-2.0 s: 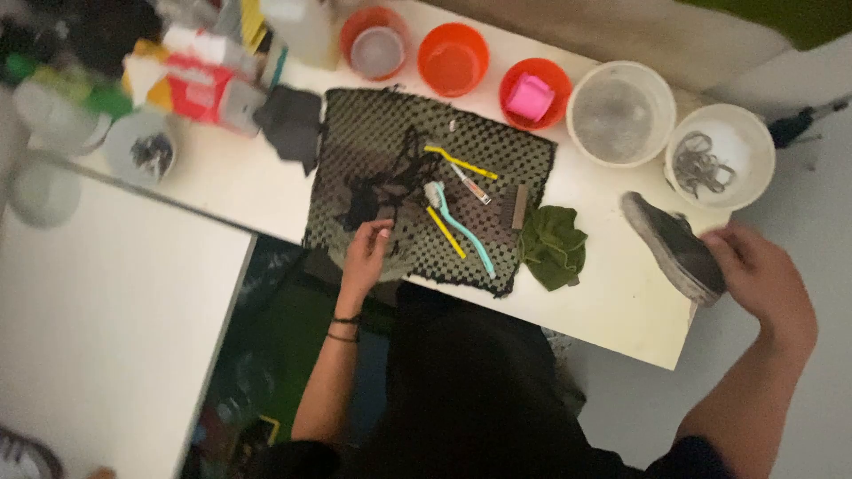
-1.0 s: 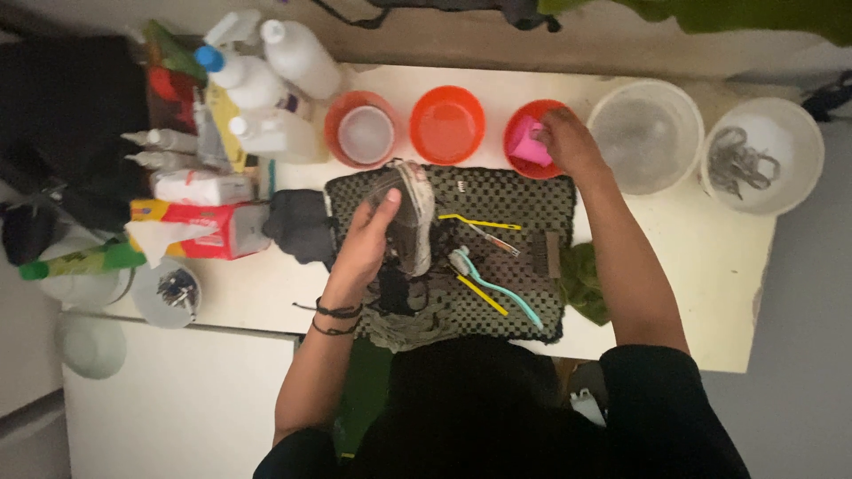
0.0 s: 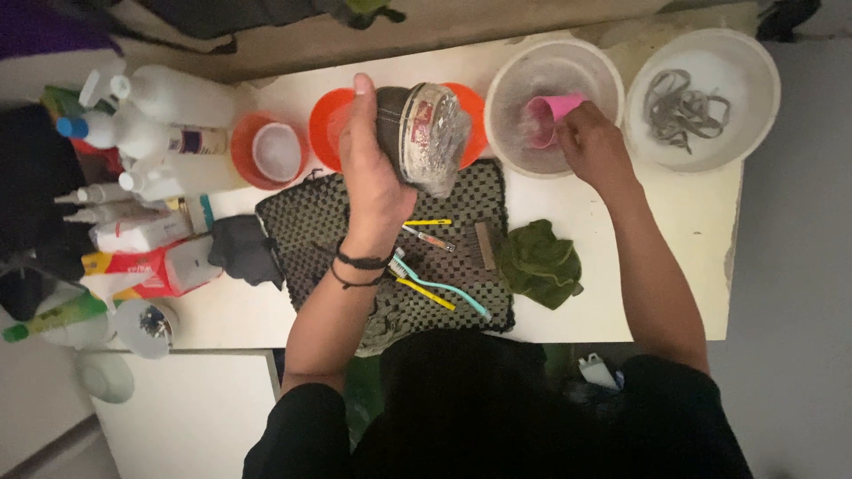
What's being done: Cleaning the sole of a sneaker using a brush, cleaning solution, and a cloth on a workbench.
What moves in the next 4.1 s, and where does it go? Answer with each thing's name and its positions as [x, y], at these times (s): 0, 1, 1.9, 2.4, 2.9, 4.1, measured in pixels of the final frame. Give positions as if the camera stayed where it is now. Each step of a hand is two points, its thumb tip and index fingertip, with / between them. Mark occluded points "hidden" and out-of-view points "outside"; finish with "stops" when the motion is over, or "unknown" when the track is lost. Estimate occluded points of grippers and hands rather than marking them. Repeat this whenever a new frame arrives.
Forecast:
dark gray sneaker with brown sole: [421, 137] [569, 71] [537, 82] [491, 191] [443, 123] [531, 67]
pink plastic cup: [551, 120] [684, 77] [577, 135] [569, 115] [563, 106] [650, 81]
left hand: [360, 85]/[394, 107] [525, 12]/[540, 37] [458, 12]/[471, 41] [444, 199]/[467, 195] [449, 198]/[450, 174] [535, 120]/[538, 96]
right hand: [562, 127]/[565, 129] [664, 133]/[667, 133] [593, 156]/[585, 158] [593, 128]/[594, 141] [564, 137]/[566, 135] [639, 137]/[645, 130]

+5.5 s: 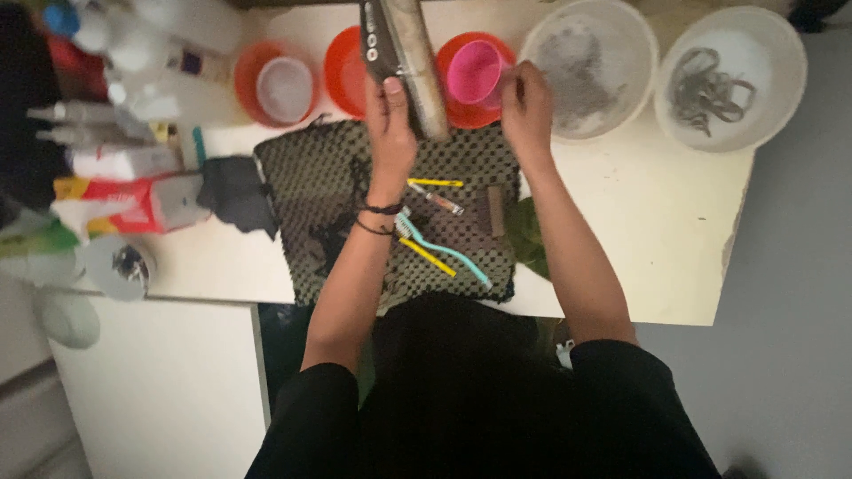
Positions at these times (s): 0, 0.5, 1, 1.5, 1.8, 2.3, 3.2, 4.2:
dark gray sneaker with brown sole: [406, 60] [315, 184] [327, 192] [325, 190] [336, 193] [345, 203] [343, 204] [336, 203]
turquoise brush: [443, 249] [443, 249] [322, 117] [306, 88] [323, 155] [326, 181] [329, 174] [353, 150]
left hand: [392, 86]/[386, 54] [301, 200]/[290, 198] [297, 205]/[316, 202] [304, 204]/[308, 221] [311, 204]/[328, 212] [317, 220]/[333, 223] [319, 218]/[332, 227] [312, 218]/[323, 228]
right hand: [510, 81]/[508, 86] [423, 234]/[427, 225] [314, 148]/[308, 134] [293, 114]/[296, 109] [298, 186]/[298, 176] [310, 219]/[307, 206] [315, 213]/[316, 199] [341, 185]/[339, 172]

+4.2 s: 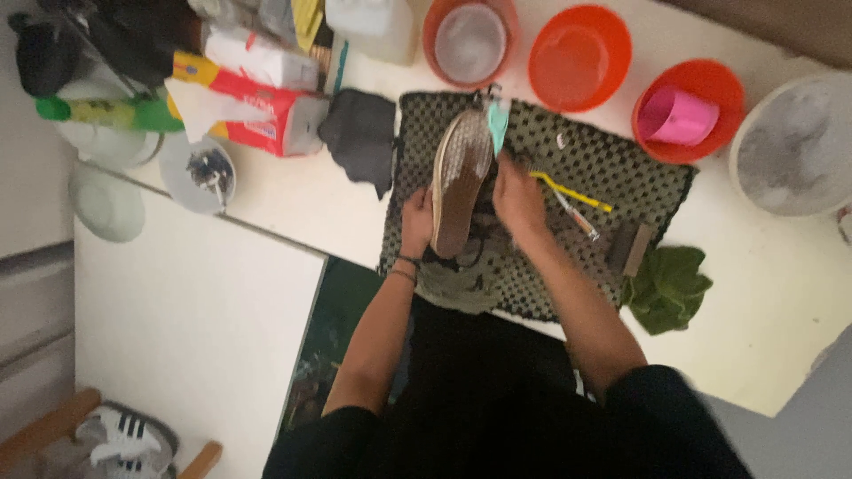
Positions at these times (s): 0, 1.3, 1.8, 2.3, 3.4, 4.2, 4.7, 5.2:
dark gray sneaker with brown sole: [459, 182] [458, 179] [460, 172] [461, 176] [479, 149] [476, 149] [474, 156] [476, 149]
turquoise brush: [498, 133] [461, 176] [450, 213] [448, 201] [469, 198] [463, 212] [479, 240] [506, 173]
left hand: [428, 189]/[435, 204] [427, 187]/[435, 200] [427, 183]/[434, 199] [426, 189]/[435, 193] [440, 160]/[453, 171] [443, 158]/[451, 170] [447, 159]/[443, 174] [444, 157]/[452, 172]
right hand: [500, 174]/[499, 158] [473, 230]/[471, 211] [462, 266]/[459, 232] [454, 247]/[456, 218] [471, 243]/[472, 221] [465, 257]/[467, 238] [471, 282]/[475, 260] [501, 210]/[502, 192]

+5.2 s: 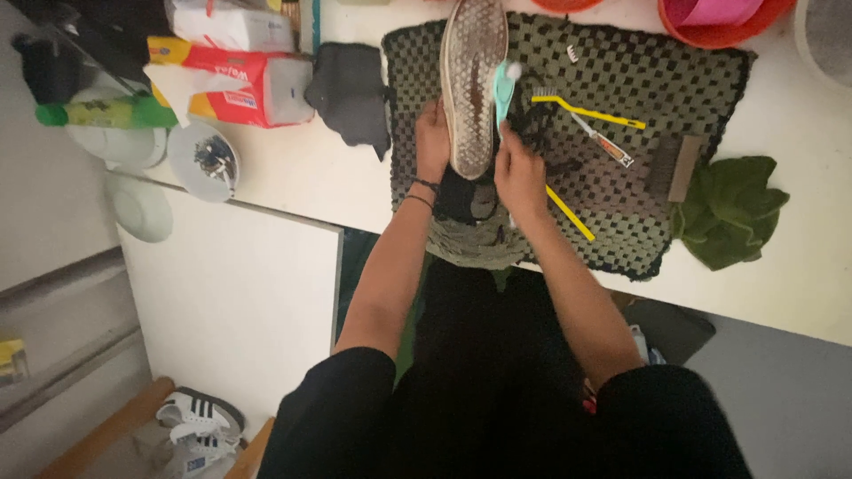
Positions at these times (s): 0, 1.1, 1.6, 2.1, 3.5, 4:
dark gray sneaker with brown sole: [473, 84] [470, 81] [469, 84] [467, 88] [462, 120] [461, 121]
turquoise brush: [503, 98] [472, 77] [470, 167] [487, 164] [496, 71] [495, 97]
left hand: [437, 100]/[451, 116] [436, 100]/[449, 115] [437, 104]/[447, 118] [438, 99]/[437, 120] [431, 137]/[440, 143] [432, 135]/[443, 144]
right hand: [504, 144]/[503, 124] [477, 134]/[475, 104] [484, 218]/[479, 194] [494, 210]/[493, 182] [494, 119]/[493, 96] [489, 148]/[488, 128]

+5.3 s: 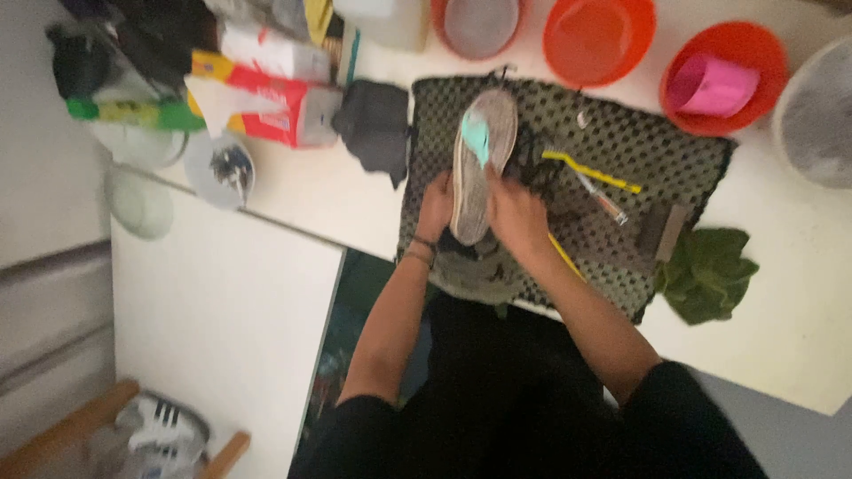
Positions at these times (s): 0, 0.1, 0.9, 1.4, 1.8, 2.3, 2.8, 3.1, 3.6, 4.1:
dark gray sneaker with brown sole: [481, 166] [483, 161] [482, 164] [479, 175] [494, 179] [671, 149] [768, 54] outside outside outside
pink plastic cup: [714, 85] [714, 85] [714, 85] [714, 85] [700, 89] outside outside outside outside outside
turquoise brush: [478, 144] [474, 186] [514, 141] [603, 245] stops
left hand: [451, 173]/[459, 180] [452, 172]/[460, 179] [453, 170]/[459, 182] [456, 174]/[470, 175] [472, 195]/[483, 190] [638, 203]/[641, 174] [727, 131]/[753, 77] outside outside outside
right hand: [494, 193]/[491, 171] [493, 235]/[486, 208] [530, 185]/[525, 166] [620, 228]/[631, 211] [716, 88]/[727, 81] outside outside outside outside outside

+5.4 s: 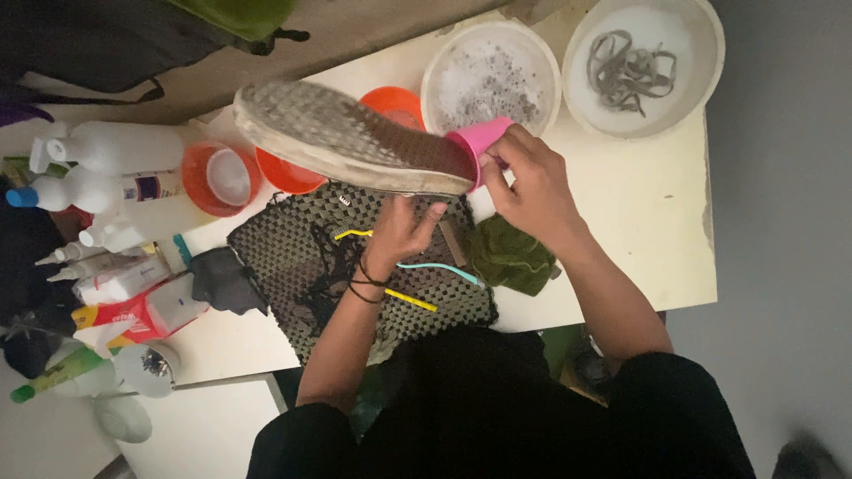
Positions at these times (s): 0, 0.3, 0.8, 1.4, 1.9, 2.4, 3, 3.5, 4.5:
dark gray sneaker with brown sole: [359, 140] [355, 172] [365, 150] [426, 104] [438, 94] [440, 80] [394, 121] [333, 223] [297, 276]
pink plastic cup: [479, 146] [502, 104] [500, 93] [552, 79] [556, 47] [564, 40] [504, 123] [380, 117] [376, 151]
green cloth: [513, 255] [513, 255] [513, 255] [513, 255] [513, 255] [513, 255] [513, 255] [513, 255] [525, 275]
left hand: [439, 205]/[426, 158] [374, 188]/[364, 172] [331, 183]/[339, 163] [358, 87]/[369, 74] [374, 68]/[387, 55] [355, 51]/[381, 39] [278, 110]/[310, 84] [307, 254]/[323, 240] [277, 275]/[288, 265]
right hand: [482, 152]/[486, 165] [519, 116]/[529, 123] [497, 126]/[507, 123] [578, 102]/[577, 119] [553, 109]/[556, 106] [558, 107]/[567, 107] [528, 123]/[518, 138] [394, 116]/[401, 111] [500, 283]/[537, 263]

